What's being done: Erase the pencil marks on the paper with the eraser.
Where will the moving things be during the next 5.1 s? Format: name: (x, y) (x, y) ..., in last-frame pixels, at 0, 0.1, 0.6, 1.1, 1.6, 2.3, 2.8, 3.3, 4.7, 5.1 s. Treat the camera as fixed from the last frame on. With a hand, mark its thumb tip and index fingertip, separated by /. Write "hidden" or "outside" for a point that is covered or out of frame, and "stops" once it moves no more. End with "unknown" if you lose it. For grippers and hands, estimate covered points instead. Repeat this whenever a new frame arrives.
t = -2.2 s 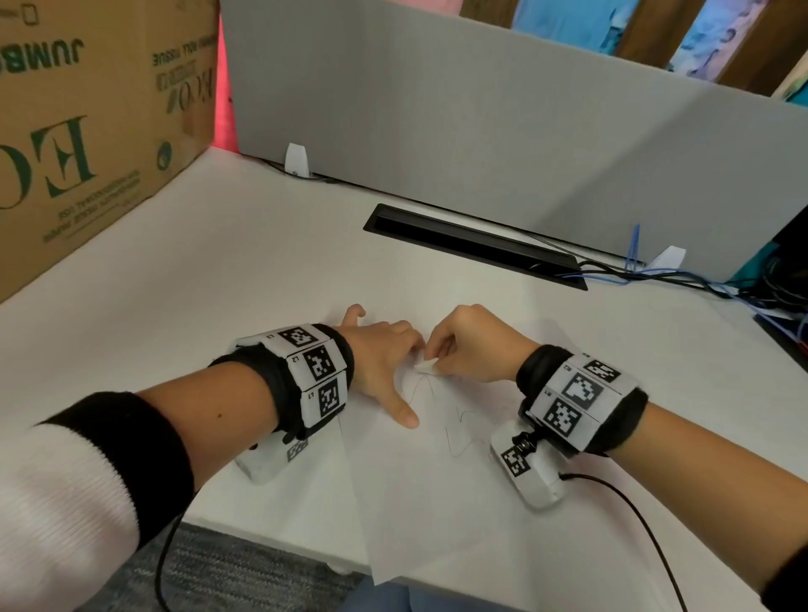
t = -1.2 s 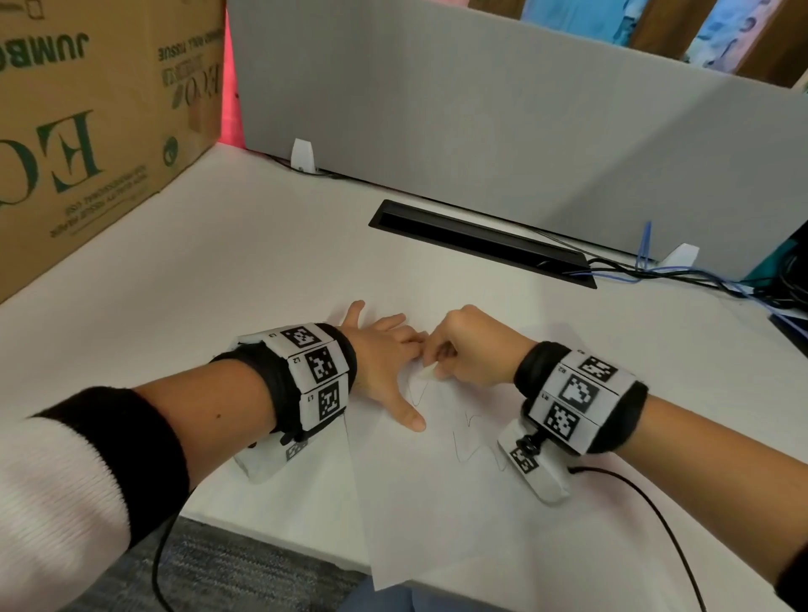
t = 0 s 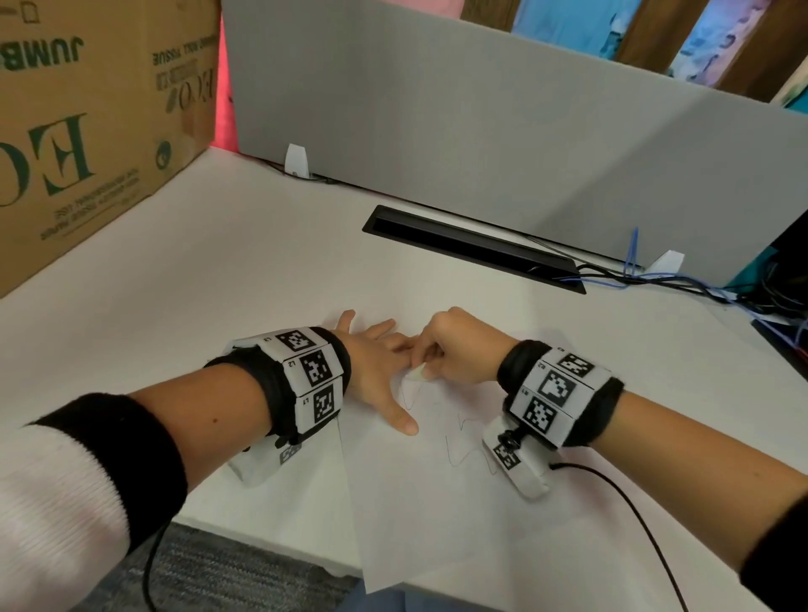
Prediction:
small white eraser: (419, 371) (423, 378) (424, 383) (425, 400) (437, 403) (440, 404) (446, 363) (430, 387) (438, 373) (434, 374)
white paper sheet with pencil marks: (462, 448) (462, 448) (462, 448) (462, 448) (462, 448) (462, 448) (465, 444) (470, 440) stops
left hand: (420, 430)/(431, 349) (419, 432)/(428, 349) (419, 432)/(427, 347) (418, 430)/(424, 347) (417, 430)/(422, 342) (418, 429)/(423, 342) (405, 421)/(417, 348) (406, 422)/(421, 346) stops
right hand: (417, 371)/(410, 368) (424, 378)/(415, 375) (425, 382)/(415, 377) (430, 397)/(415, 391) (446, 402)/(430, 397) (448, 401)/(434, 400) (449, 361)/(442, 354) (429, 386)/(421, 380) (440, 380)/(431, 362) (438, 376)/(430, 368)

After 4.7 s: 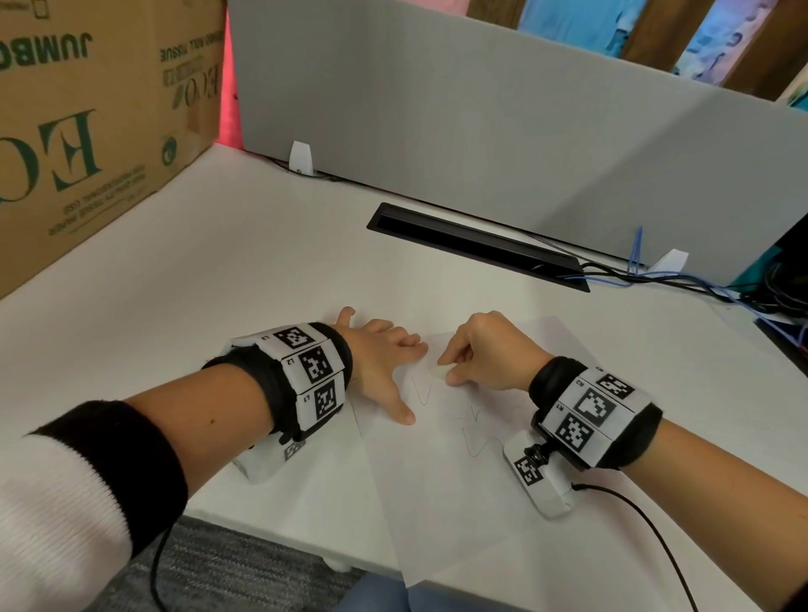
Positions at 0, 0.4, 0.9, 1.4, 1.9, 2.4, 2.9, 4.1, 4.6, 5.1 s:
small white eraser: (443, 370) (440, 370) (436, 393) (442, 362) (435, 379) (430, 397) (437, 380) (427, 399) (416, 367) (418, 374)
right hand: (446, 377)/(437, 359) (444, 373)/(435, 365) (445, 384)/(429, 391) (450, 354)/(433, 358) (445, 373)/(427, 377) (434, 392)/(421, 392) (445, 378)/(429, 375) (432, 395)/(417, 392) (422, 365)/(410, 362) (426, 373)/(410, 373)

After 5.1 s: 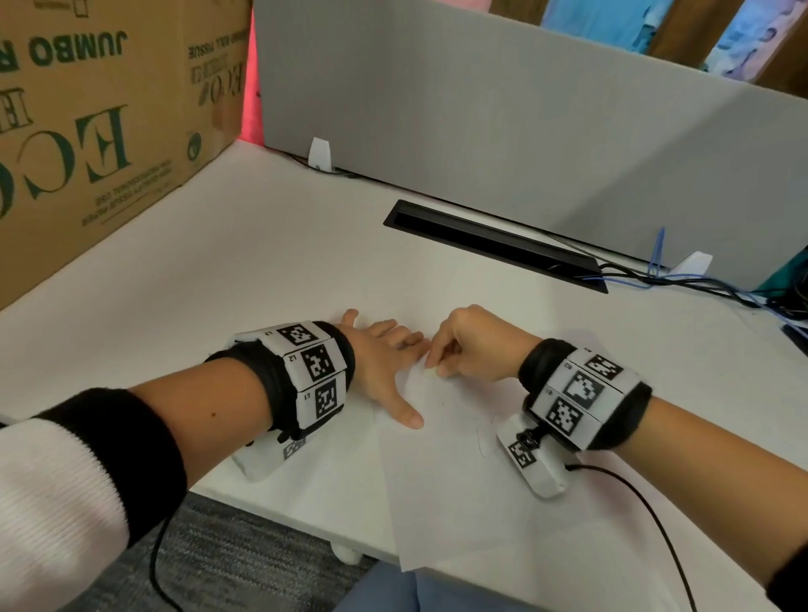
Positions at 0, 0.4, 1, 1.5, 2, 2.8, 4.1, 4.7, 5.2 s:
small white eraser: (432, 370) (429, 365) (442, 367) (441, 387) (444, 410) (455, 409) (476, 393) (479, 398) (482, 417)
white paper sheet with pencil marks: (494, 437) (494, 437) (495, 453) (497, 450) (498, 447) (498, 447) (503, 447) (504, 432) (507, 432)
left hand: (424, 425)/(429, 337) (422, 425)/(433, 337) (422, 439)/(441, 342) (429, 431)/(444, 352) (427, 428)/(441, 349) (429, 429)/(438, 347) (420, 416)/(438, 342) (444, 438)/(457, 353) (465, 442)/(474, 359)
right hand: (440, 369)/(424, 368) (436, 365)/(424, 363) (448, 365)/(436, 360) (444, 385)/(431, 382) (451, 408)/(435, 407) (460, 409)/(445, 409) (482, 392)/(467, 386) (488, 397)/(469, 387) (487, 417)/(472, 411)

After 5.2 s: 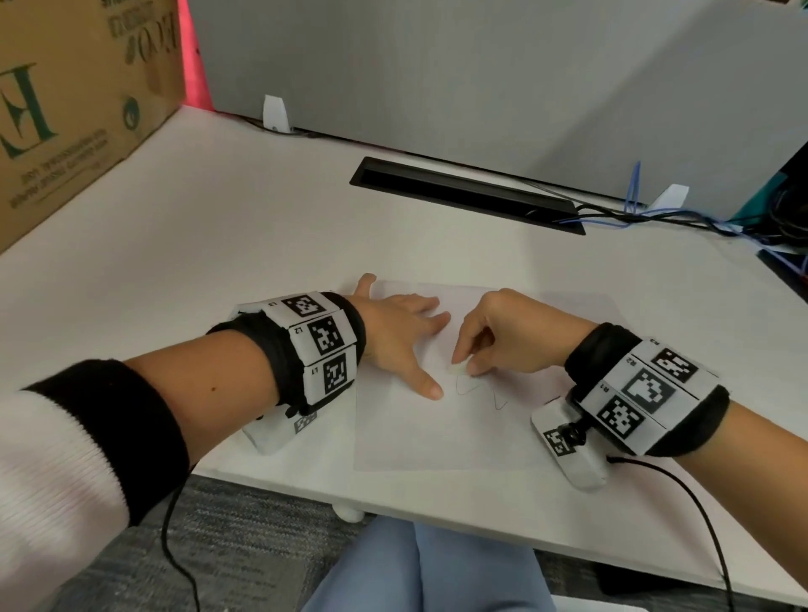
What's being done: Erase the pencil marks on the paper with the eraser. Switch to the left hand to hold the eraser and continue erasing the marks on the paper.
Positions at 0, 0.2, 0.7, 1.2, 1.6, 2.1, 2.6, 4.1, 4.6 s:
small white eraser: (461, 366) (458, 367) (453, 352) (457, 368) (458, 368) (471, 401) (463, 370) (471, 331) (461, 325)
white paper sheet with pencil marks: (486, 377) (486, 377) (486, 377) (486, 377) (486, 377) (486, 377) (486, 377) (472, 358) (471, 361)
left hand: (445, 392)/(450, 311) (445, 394)/(450, 311) (444, 397)/(450, 313) (442, 395)/(449, 311) (442, 395)/(448, 311) (442, 396)/(447, 310) (440, 397)/(447, 312) (472, 333)/(476, 327) (459, 320)/(462, 320)
right hand: (466, 366)/(450, 361) (465, 364)/(447, 360) (461, 348)/(443, 346) (464, 368)/(448, 367) (465, 369)/(447, 367) (472, 401)/(456, 400) (470, 372)/(453, 367) (506, 390)/(478, 311) (505, 393)/(474, 310)

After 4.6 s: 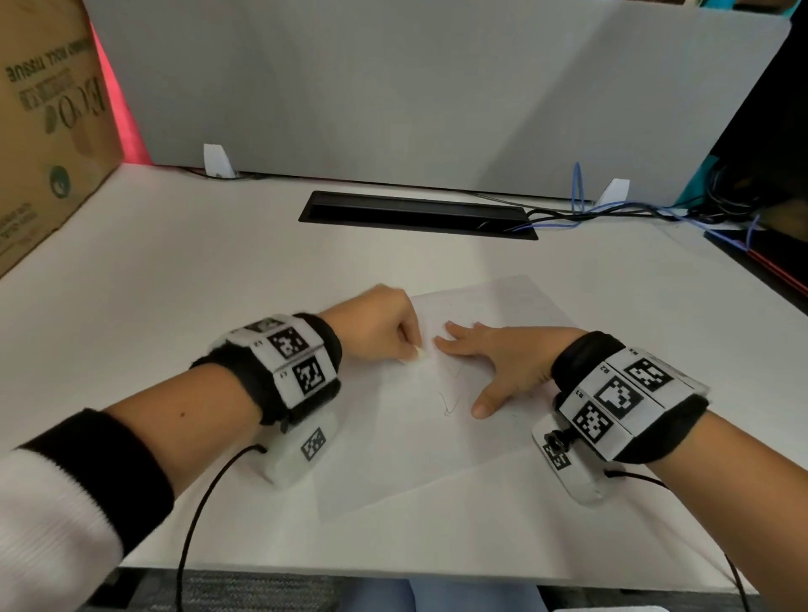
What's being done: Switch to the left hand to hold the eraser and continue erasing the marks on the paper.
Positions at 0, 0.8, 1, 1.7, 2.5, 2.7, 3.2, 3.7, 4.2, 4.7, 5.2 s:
small white eraser: (420, 352) (428, 356) (431, 354) (429, 350) (422, 342) (430, 352) (441, 355) (433, 380) (433, 385) (426, 376) (441, 406)
left hand: (416, 348)/(421, 346) (425, 354)/(430, 351) (433, 354)/(436, 352) (432, 351)/(435, 350) (423, 344)/(428, 340) (430, 349)/(433, 345) (446, 360)/(444, 358) (434, 380)/(437, 376) (433, 383)/(438, 380) (426, 372)/(432, 373) (443, 406)/(446, 404)
right hand: (473, 416)/(433, 334) (473, 416)/(433, 334) (473, 417)/(431, 335) (472, 420)/(428, 336) (473, 415)/(432, 329) (485, 403)/(452, 334) (485, 405)/(452, 336) (485, 406)/(453, 337) (477, 406)/(455, 335) (456, 410)/(427, 348) (453, 416)/(426, 354)

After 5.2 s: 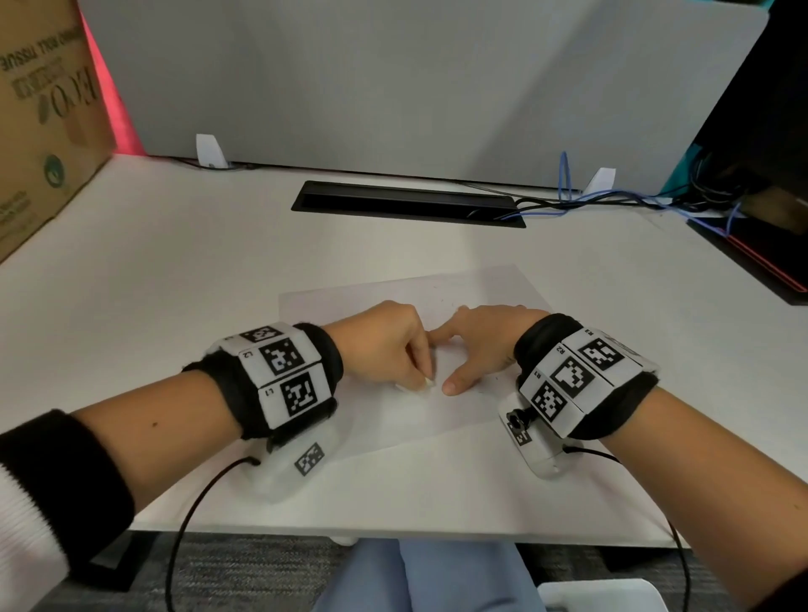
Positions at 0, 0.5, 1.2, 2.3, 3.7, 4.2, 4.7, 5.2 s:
small white eraser: (428, 382) (419, 352) (419, 358) (423, 385) (411, 345) (408, 353) (405, 369) (393, 355)
left hand: (430, 383)/(432, 381) (426, 353)/(426, 353) (419, 358)/(423, 358) (424, 385)/(428, 384) (410, 347)/(414, 345) (410, 355)/(416, 351) (408, 368)/(411, 364) (393, 357)/(396, 352)

